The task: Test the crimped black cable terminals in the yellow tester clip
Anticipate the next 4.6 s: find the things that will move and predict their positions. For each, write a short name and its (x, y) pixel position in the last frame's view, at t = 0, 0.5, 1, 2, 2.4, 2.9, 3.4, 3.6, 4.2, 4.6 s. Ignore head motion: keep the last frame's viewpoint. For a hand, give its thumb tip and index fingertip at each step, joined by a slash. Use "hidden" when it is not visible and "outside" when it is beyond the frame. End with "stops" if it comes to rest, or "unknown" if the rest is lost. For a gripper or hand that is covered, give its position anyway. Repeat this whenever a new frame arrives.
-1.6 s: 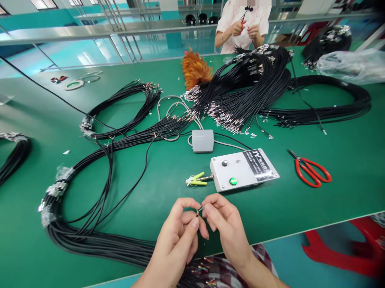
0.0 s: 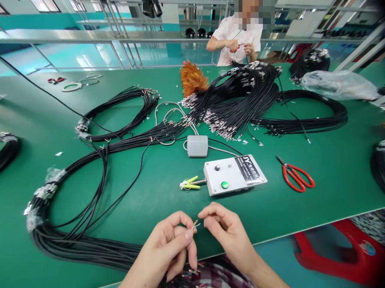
black cable with stripped end: (194, 227) (191, 220) (190, 221) (168, 193) (174, 187) (176, 187) (174, 187) (159, 187) (153, 161) (150, 144)
left hand: (197, 227)/(194, 234) (196, 222)/(195, 211) (192, 216)/(189, 224) (173, 190)/(172, 197) (177, 185)/(177, 192) (177, 185)/(177, 190) (176, 185)/(174, 190) (165, 184)/(162, 189) (146, 179)/(143, 175) (138, 261)/(144, 265)
right hand: (202, 219)/(197, 221) (192, 221)/(193, 228) (195, 221)/(193, 228) (197, 185)/(196, 186) (197, 182)/(198, 187) (197, 188)/(197, 180) (231, 200)/(227, 203) (232, 203)/(228, 205) unknown

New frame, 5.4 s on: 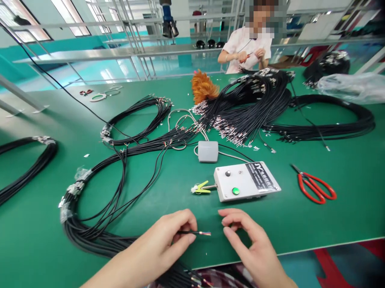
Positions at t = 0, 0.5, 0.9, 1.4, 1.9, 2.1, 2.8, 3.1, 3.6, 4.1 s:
black cable with stripped end: (195, 233) (195, 221) (194, 217) (190, 213) (187, 214) (187, 213) (191, 215) (193, 213) (191, 213) (188, 193)
left hand: (190, 234)/(191, 239) (194, 219)/(196, 233) (194, 216)/(195, 232) (190, 213)/(193, 225) (188, 211)/(190, 222) (190, 210)/(189, 224) (195, 215)/(197, 208) (191, 213)/(194, 216) (192, 208)/(192, 217) (187, 190)/(186, 196)
right hand: (227, 227)/(223, 227) (209, 211)/(201, 219) (202, 208)/(198, 216) (203, 205)/(197, 208) (192, 215)/(195, 221) (190, 211)/(190, 208) (194, 214)/(192, 219) (197, 213)/(195, 221) (197, 216)/(200, 214) (203, 190)/(205, 188)

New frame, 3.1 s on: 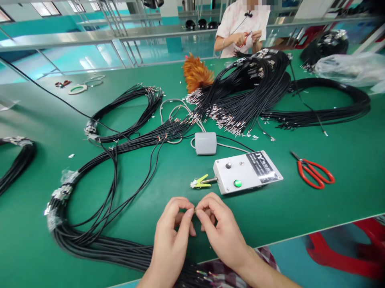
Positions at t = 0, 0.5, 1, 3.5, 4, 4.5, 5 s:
black cable with stripped end: (194, 210) (192, 210) (186, 190) (78, 143) hidden hidden hidden
black cable with stripped end: hidden hidden hidden hidden hidden (171, 229) (192, 217)
left hand: (192, 210)/(195, 213) (192, 205)/(193, 214) (185, 186)/(185, 193) (93, 143)/(87, 137) (140, 207)/(141, 207) (158, 237)/(158, 241) (190, 219)/(195, 229)
right hand: (198, 210)/(196, 218) (198, 213)/(201, 210) (203, 184)/(204, 183) unknown

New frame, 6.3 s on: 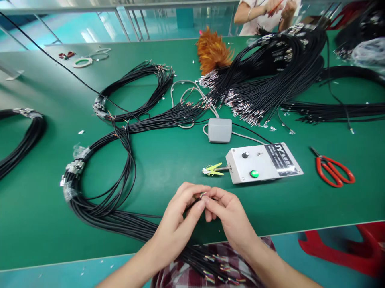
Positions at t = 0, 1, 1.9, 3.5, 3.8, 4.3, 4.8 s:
black cable with stripped end: (200, 198) (200, 183) (200, 171) (94, 125) hidden hidden hidden
black cable with stripped end: hidden hidden hidden hidden hidden (201, 218) (209, 200)
left hand: (205, 202)/(211, 196) (199, 181)/(202, 188) (200, 168)/(200, 174) (115, 124)/(115, 123) (170, 245)/(178, 247) (196, 221)/(192, 222) (207, 202)/(208, 211)
right hand: (201, 197)/(203, 201) (217, 179)/(218, 177) (217, 173)/(217, 166) unknown

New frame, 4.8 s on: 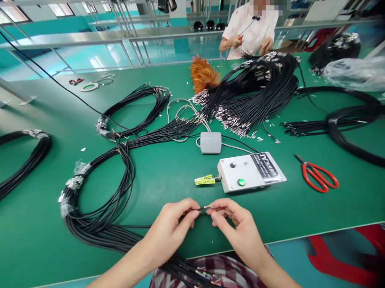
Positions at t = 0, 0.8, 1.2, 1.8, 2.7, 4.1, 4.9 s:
black cable with stripped end: (200, 210) (197, 209) (195, 210) (204, 210) (197, 211) (202, 193) (195, 198)
left hand: (198, 211)/(200, 221) (197, 211)/(198, 224) (195, 211)/(197, 226) (203, 207)/(203, 212) (205, 211)/(206, 202) (204, 192)/(205, 193) (195, 197)/(197, 201)
right hand: (210, 211)/(208, 210) (204, 207)/(200, 198) (196, 206)/(198, 210) (202, 211)/(203, 221) (203, 208)/(203, 216) (202, 196)/(203, 202) (201, 201)/(199, 196)

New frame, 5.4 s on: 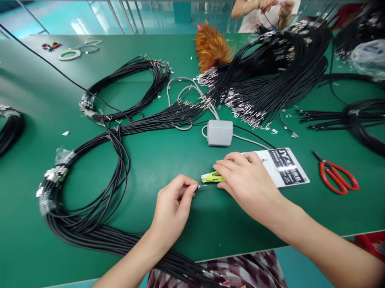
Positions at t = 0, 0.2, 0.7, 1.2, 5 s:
black cable with stripped end: (197, 187) (196, 181) (200, 178) (201, 178) hidden
yellow tester clip: (212, 177) (211, 177) (209, 177) (212, 176) (197, 170)
left hand: (196, 185)/(198, 191) (197, 180)/(197, 186) (199, 176)/(200, 182) (200, 177)/(201, 182) unknown
right hand: (221, 180)/(218, 175) (222, 179)/(219, 178) (223, 181)/(220, 178) (228, 183)/(229, 174) unknown

